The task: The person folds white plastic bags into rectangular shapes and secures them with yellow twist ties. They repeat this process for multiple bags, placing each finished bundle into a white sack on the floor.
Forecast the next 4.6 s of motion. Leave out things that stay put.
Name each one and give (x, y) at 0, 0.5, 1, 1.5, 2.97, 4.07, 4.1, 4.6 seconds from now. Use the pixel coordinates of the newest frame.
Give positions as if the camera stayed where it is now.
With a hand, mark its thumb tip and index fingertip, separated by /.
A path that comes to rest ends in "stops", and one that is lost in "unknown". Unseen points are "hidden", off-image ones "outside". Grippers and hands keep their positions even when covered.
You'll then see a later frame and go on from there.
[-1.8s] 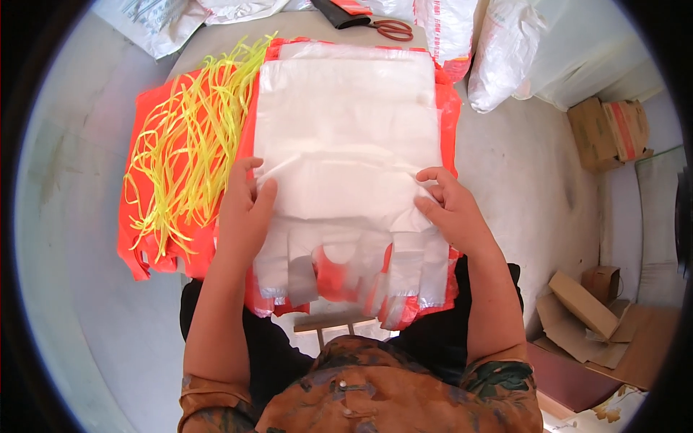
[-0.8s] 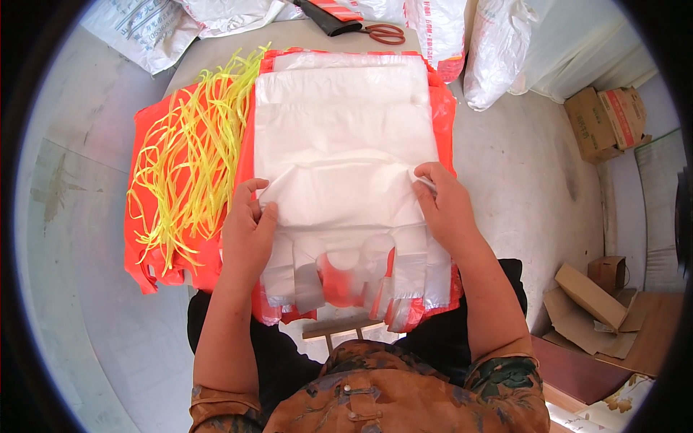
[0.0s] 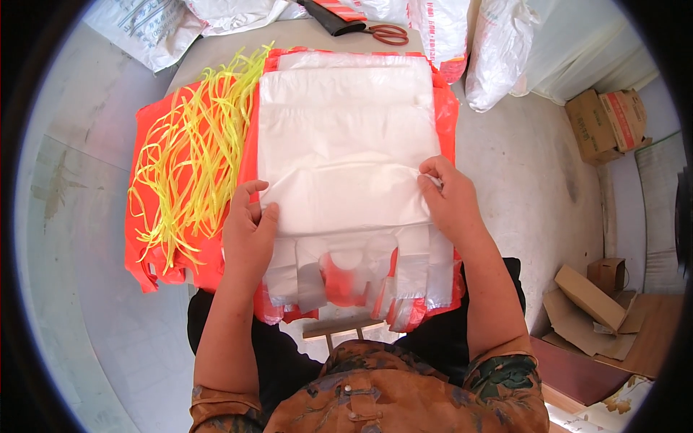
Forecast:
left hand: (273, 206)/(265, 188) (274, 210)/(268, 193) (273, 212)/(266, 192) (297, 242)/(314, 202) (280, 191)/(261, 159) (328, 235)/(334, 199) (327, 233)/(333, 197) (322, 218)/(331, 193)
right hand: (422, 180)/(423, 171) (420, 180)/(425, 171) (389, 231)/(364, 196) (391, 229)/(363, 201) (429, 176)/(431, 155) (376, 215)/(352, 199) (375, 216)/(352, 199) (390, 213)/(374, 194)

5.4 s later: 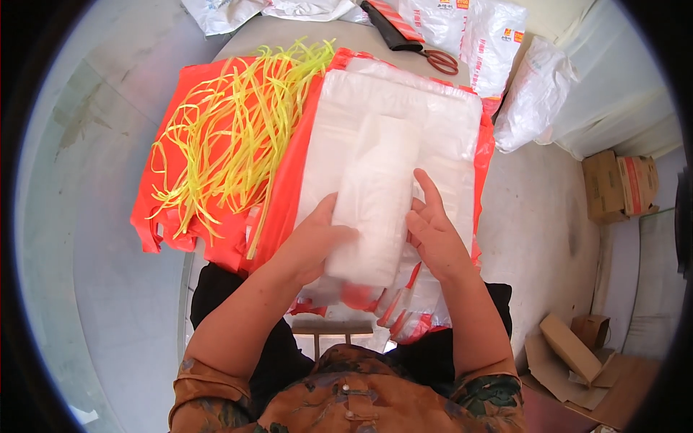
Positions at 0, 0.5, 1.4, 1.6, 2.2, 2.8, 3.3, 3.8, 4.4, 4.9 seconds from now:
folded white plastic bag bundle: (376, 201) (380, 204) (388, 203) (393, 203) (377, 218) (376, 219) (392, 204) (404, 209) stops
yellow twist tie: (272, 180) (272, 180) (270, 184) (273, 182) (337, 159) (337, 182) (344, 185) (371, 194) (387, 198) (424, 205)
left hand: (358, 234)/(355, 196) (361, 251)/(349, 193) (272, 194)/(260, 192) (275, 191)/(268, 193) (374, 233)/(377, 214) (368, 213)/(369, 194) (338, 178)/(350, 178) (344, 187)/(352, 184) (355, 194)/(360, 194) (371, 213)/(378, 203)
right hand: (409, 209)/(418, 174) (393, 228)/(390, 186) (405, 223)/(425, 168) (408, 217)/(416, 173) (397, 223)/(381, 191) (388, 233)/(386, 193) (404, 216)/(406, 178) (446, 201)/(443, 177) (495, 218)/(493, 221) (482, 224)/(474, 230)

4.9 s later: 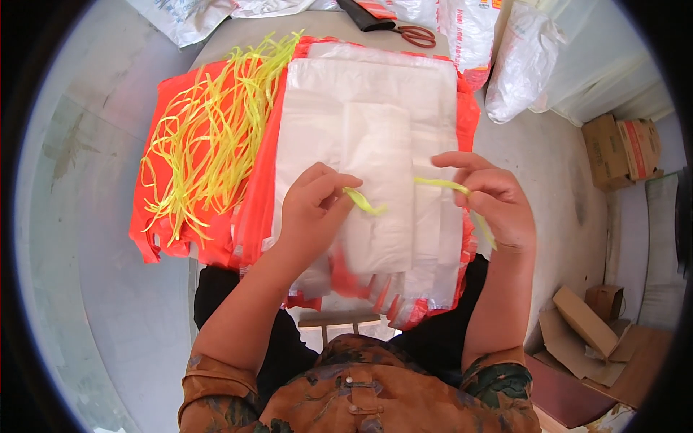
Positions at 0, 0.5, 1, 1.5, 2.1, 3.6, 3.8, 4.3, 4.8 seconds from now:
folded white plastic bag bundle: (378, 187) (378, 187) (378, 187) (378, 187) (378, 187) (375, 197) (370, 201) stops
yellow twist tie: (398, 183) (377, 195) (358, 183) (370, 188) (370, 179) (370, 188) (361, 193) (359, 193) (368, 200)
left hand: (349, 198)/(354, 186) (364, 210)/(377, 194) (350, 188)/(355, 175) (359, 198)/(358, 187) (345, 184)/(348, 169) (340, 184)/(319, 194) (341, 185)/(320, 195) (351, 195)/(337, 198) (366, 214)/(364, 192)
right hand: (464, 197)/(457, 204) (389, 187)/(374, 172) (375, 196)/(368, 182) (392, 187)/(382, 172) (397, 182)/(398, 178) (409, 184)/(399, 192) (387, 194)/(383, 207) (374, 196)/(379, 196) (371, 201)/(370, 196)

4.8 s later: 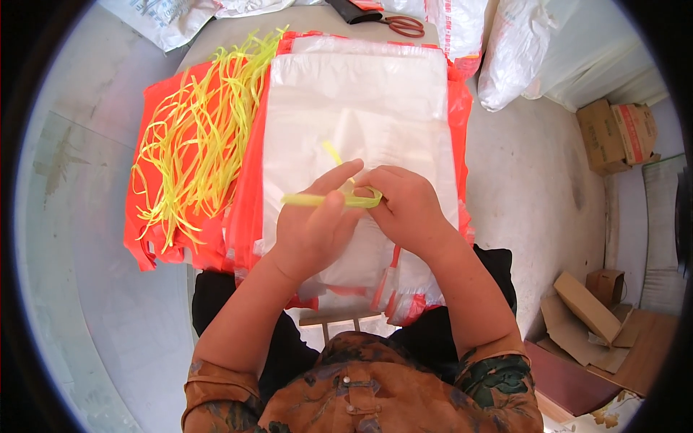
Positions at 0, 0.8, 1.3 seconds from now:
yellow twist tie: (360, 195) (352, 181) (355, 189)
left hand: (358, 209)/(355, 187) (344, 189)/(345, 184) (349, 200)/(347, 188)
right hand: (364, 196)/(362, 190) (364, 198)/(349, 182) (365, 191)/(356, 178)

